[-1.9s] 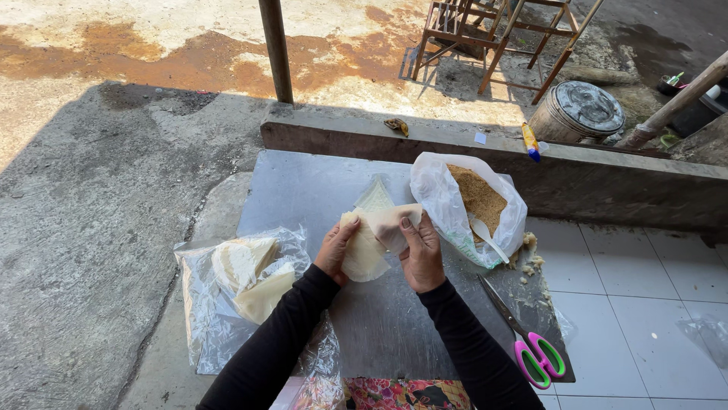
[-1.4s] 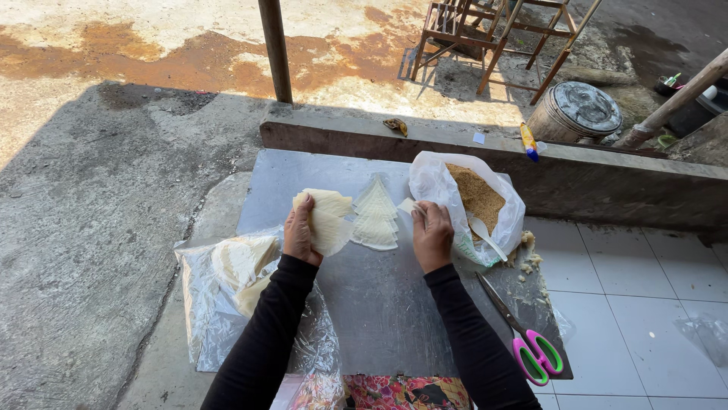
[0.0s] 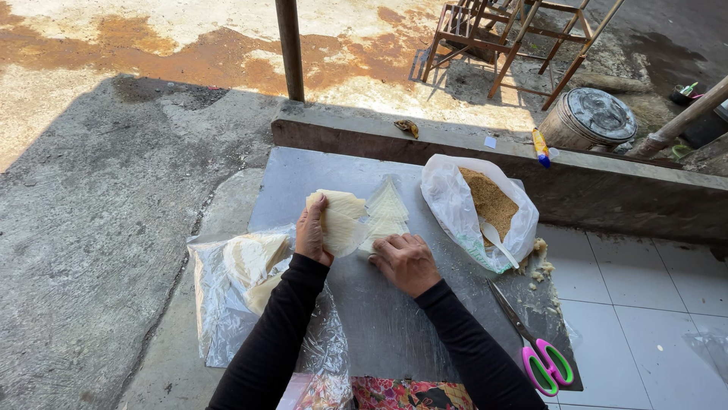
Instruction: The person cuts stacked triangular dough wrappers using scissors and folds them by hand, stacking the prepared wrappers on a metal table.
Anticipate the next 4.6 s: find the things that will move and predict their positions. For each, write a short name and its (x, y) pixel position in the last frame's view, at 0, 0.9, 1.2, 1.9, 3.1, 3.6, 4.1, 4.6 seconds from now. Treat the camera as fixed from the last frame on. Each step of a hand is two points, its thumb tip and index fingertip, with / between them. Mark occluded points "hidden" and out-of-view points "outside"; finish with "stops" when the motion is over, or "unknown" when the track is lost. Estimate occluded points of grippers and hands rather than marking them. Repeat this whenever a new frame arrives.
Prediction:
stack of triangular dough wrappers: (340, 221) (357, 231) (359, 235) (336, 218) (342, 218) (342, 218) (349, 221) (366, 233)
thin triangular dough wrapper: hidden hidden (376, 233) (413, 214) (379, 240) (380, 240) (377, 243) (386, 257)
left hand: (320, 198)/(326, 198) (343, 207)/(349, 205) (348, 210)/(354, 208) (318, 198)/(323, 196) (322, 197)/(328, 195) (322, 198)/(328, 195) (329, 199)/(337, 197) (350, 209)/(362, 207)
right hand: (372, 259)/(378, 244) (371, 257)/(366, 247) (390, 239)/(387, 230) (418, 218)/(421, 216) (383, 256)/(380, 249) (386, 256)/(382, 250) (379, 263)/(382, 250) (377, 247)/(386, 223)

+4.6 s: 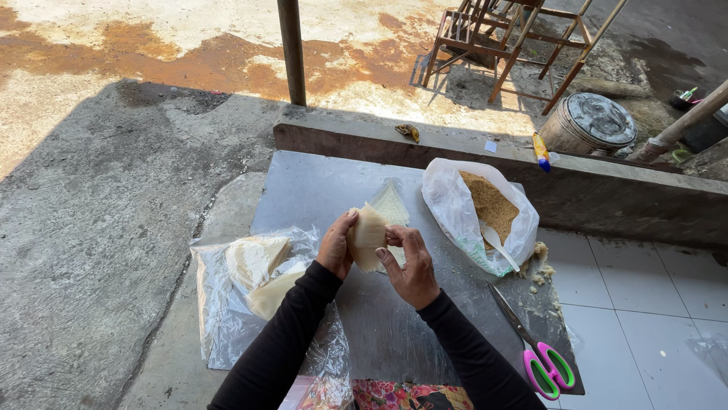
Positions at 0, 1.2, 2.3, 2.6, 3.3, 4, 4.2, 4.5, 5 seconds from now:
stack of triangular dough wrappers: (367, 236) (371, 234) (350, 222) (348, 220) (350, 222) (352, 223) (356, 224) (368, 224) (369, 231)
thin triangular dough wrapper: hidden (398, 229) (410, 219) (387, 247) (382, 255) (381, 259) (377, 272) stops
left hand: (352, 212)/(364, 210) (386, 239)/(381, 216) (349, 213)/(348, 205) (344, 209)/(342, 203) unknown
right hand: (378, 249)/(388, 226) (412, 230)/(399, 232) (431, 220)/(430, 217) (398, 255)/(398, 245) (388, 272)/(384, 259) (375, 277)/(379, 262) (382, 266)/(388, 251) (373, 246)/(382, 236) (397, 236)/(394, 231)

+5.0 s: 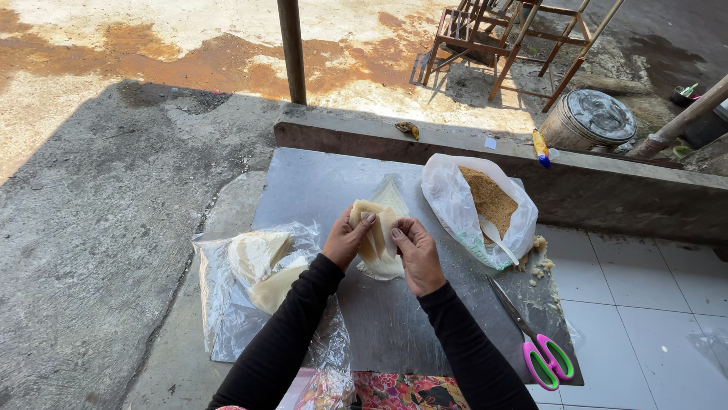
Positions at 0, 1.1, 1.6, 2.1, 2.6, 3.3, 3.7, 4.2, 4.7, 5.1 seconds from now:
stack of triangular dough wrappers: (369, 225) (349, 215) (349, 216) stops
thin triangular dough wrapper: (388, 230) (383, 255) (382, 257) (381, 259) (380, 263) (376, 268) stops
left hand: (371, 216)/(375, 209) (340, 200)/(343, 196) (342, 201)/(344, 197) (343, 200)/(345, 199) stops
right hand: (395, 230)/(393, 225) (387, 275)/(381, 267) (387, 278)/(380, 268) (384, 279)/(379, 271) (377, 285)/(379, 270) (390, 248)/(392, 242) (391, 241)/(396, 236) (388, 241)/(391, 237) (389, 241)/(393, 237) (399, 233)/(402, 226)

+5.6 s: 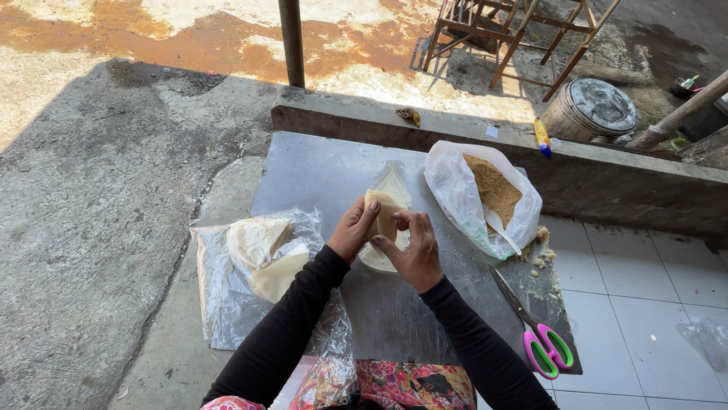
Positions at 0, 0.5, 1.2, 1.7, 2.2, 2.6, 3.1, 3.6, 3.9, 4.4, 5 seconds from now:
stack of triangular dough wrappers: (383, 214) (383, 220) (365, 209) (358, 204) (360, 205) (361, 205) (362, 207) (372, 209) (376, 208) (372, 210) (370, 215)
thin triangular dough wrapper: hidden (391, 216) (413, 220) (383, 249) (383, 250) (384, 251) (382, 261) (384, 267) stops
thin triangular dough wrapper: hidden hidden hidden hidden hidden hidden hidden hidden hidden (384, 213) (401, 218)
left hand: (375, 203)/(386, 201) (381, 213)/(386, 199) (360, 195)/(362, 190) (352, 189)/(355, 184) (354, 190)/(356, 185) (355, 190)/(357, 187) (355, 190)/(358, 187) (348, 186)/(371, 191) (356, 191)/(377, 193) (378, 210)/(378, 198) (376, 206)/(374, 198)
right hand: (375, 238)/(396, 215) (392, 227)/(401, 215) (419, 221)/(416, 216) (395, 259)/(391, 250) (395, 267)/(388, 253) (392, 266)/(387, 256) (376, 282)/(386, 261) (378, 233)/(387, 214) (369, 233)/(387, 207) (378, 227)/(393, 205) (407, 216)/(405, 212)

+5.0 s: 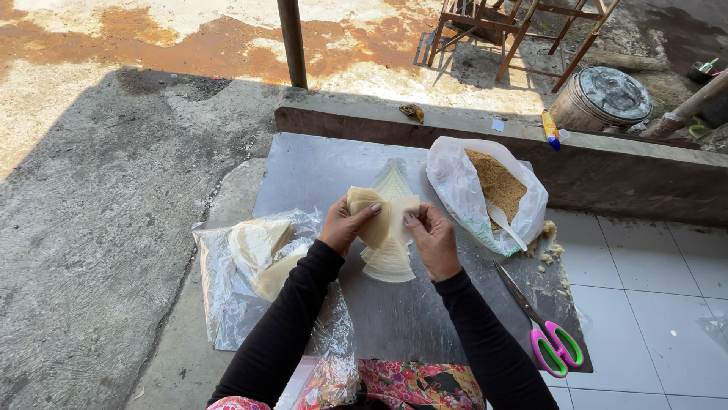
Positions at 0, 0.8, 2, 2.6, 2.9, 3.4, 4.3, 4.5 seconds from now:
stack of triangular dough wrappers: (370, 214) (354, 202) (367, 208) (374, 207) (375, 208) (370, 208) (357, 205) (357, 205)
thin triangular dough wrapper: (400, 216) (384, 263) (384, 274) (384, 274) (384, 274) (384, 274) hidden hidden
thin triangular dough wrapper: hidden hidden hidden hidden hidden (382, 212) (386, 268) (385, 271)
left hand: (375, 205)/(373, 197) (352, 190)/(351, 184) (343, 186)/(363, 190) (365, 197)/(378, 194) (367, 204)/(380, 194) (379, 214)/(378, 199) (357, 192)/(355, 186) (357, 193)/(355, 186)
right hand: (406, 215)/(404, 210) (395, 281)/(389, 266) (381, 237)/(387, 218) (372, 230)/(388, 205) (386, 222)/(392, 204) (372, 234)/(388, 206) (395, 280)/(392, 266) (396, 284)/(391, 268)

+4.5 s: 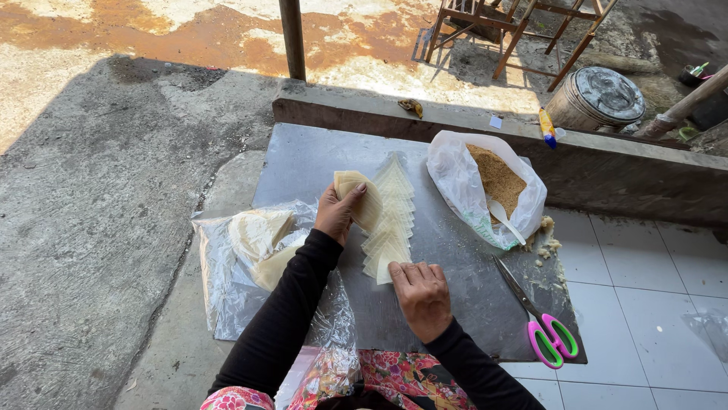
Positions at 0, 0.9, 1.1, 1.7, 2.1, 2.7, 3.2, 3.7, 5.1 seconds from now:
stack of triangular dough wrappers: (361, 198) (362, 199) (364, 199) (373, 198) (373, 199) (363, 196) (361, 195) (354, 190) (380, 196)
thin triangular dough wrapper: (390, 263) (386, 268) (386, 279) (386, 279) (386, 279) (386, 279) hidden hidden hidden
thin triangular dough wrapper: hidden hidden hidden hidden (387, 206) (400, 247) (389, 271) (389, 276) (388, 293)
left hand: (361, 186)/(359, 179) (362, 187)/(360, 182) (359, 184)/(363, 182) (357, 185)/(372, 181) (381, 205)/(378, 188) (364, 187)/(365, 184) (365, 188)/(364, 186) (360, 184)/(355, 183) (376, 195)/(382, 193)
right hand: (399, 277)/(395, 260) (384, 285)/(388, 267) (372, 299)/(388, 269) (364, 229)/(384, 198) (377, 222)/(394, 201) (415, 236)/(418, 226) (399, 292)/(394, 277) (398, 298)/(392, 281) (381, 225)/(395, 201)

